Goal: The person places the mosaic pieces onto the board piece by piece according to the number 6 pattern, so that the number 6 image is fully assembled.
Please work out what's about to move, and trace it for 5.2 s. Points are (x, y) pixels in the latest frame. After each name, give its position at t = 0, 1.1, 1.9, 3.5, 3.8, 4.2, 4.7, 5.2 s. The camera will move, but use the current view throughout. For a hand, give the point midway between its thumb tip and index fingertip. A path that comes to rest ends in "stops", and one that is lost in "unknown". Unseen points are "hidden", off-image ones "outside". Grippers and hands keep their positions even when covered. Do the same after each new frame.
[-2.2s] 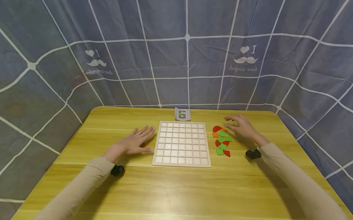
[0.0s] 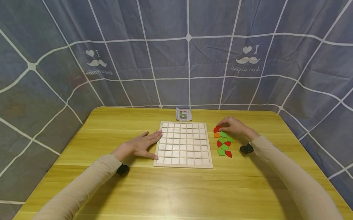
red quarter-circle mosaic piece: (219, 128) (220, 125) (212, 124) (190, 128) stops
right hand: (217, 128) (217, 127) (208, 126) (186, 130) (185, 131) (185, 131) (186, 131) (198, 126)

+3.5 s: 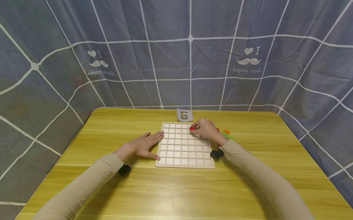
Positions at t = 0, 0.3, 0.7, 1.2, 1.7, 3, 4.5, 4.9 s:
right hand: (187, 131) (186, 132) (187, 132) (187, 132) (200, 126) (228, 132) (221, 130) (221, 130)

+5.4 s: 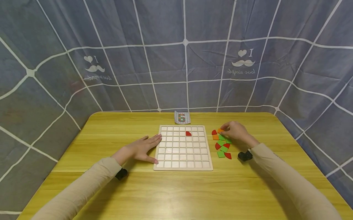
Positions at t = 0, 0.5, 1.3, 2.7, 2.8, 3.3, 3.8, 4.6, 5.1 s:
orange square mosaic piece: (221, 131) (216, 128) (200, 128) (184, 131) stops
right hand: (218, 132) (213, 129) (197, 130) (180, 132) (180, 133) (179, 134) (179, 134) (186, 130) (198, 128)

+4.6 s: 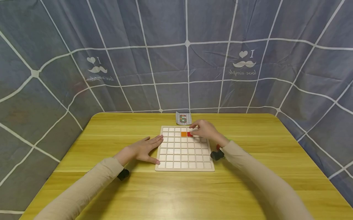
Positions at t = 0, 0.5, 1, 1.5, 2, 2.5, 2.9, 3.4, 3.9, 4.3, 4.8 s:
red quarter-circle mosaic piece: hidden hidden (215, 134) (215, 134) (215, 134) (215, 133) (215, 133) (214, 131) (208, 129) (202, 129) (192, 130)
right hand: (187, 131) (200, 129) (211, 129) (216, 131) (214, 133) (214, 133) (214, 133) (213, 132) (207, 130) (201, 130) (190, 130)

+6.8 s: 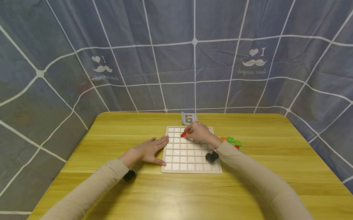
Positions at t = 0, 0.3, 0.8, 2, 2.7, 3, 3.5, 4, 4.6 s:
right hand: (181, 135) (180, 136) (181, 136) (215, 129) (229, 135) (232, 137) (231, 138) stops

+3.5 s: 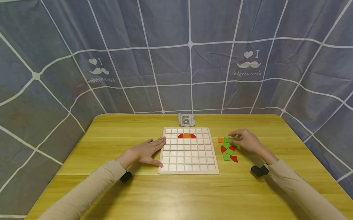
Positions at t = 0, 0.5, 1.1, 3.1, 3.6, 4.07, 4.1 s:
green square mosaic piece: (227, 140) (227, 140) (227, 140) (201, 139) (191, 139) (184, 139) (183, 139)
right hand: (228, 139) (226, 140) (226, 140) (199, 141) (188, 140) (181, 140) (181, 140)

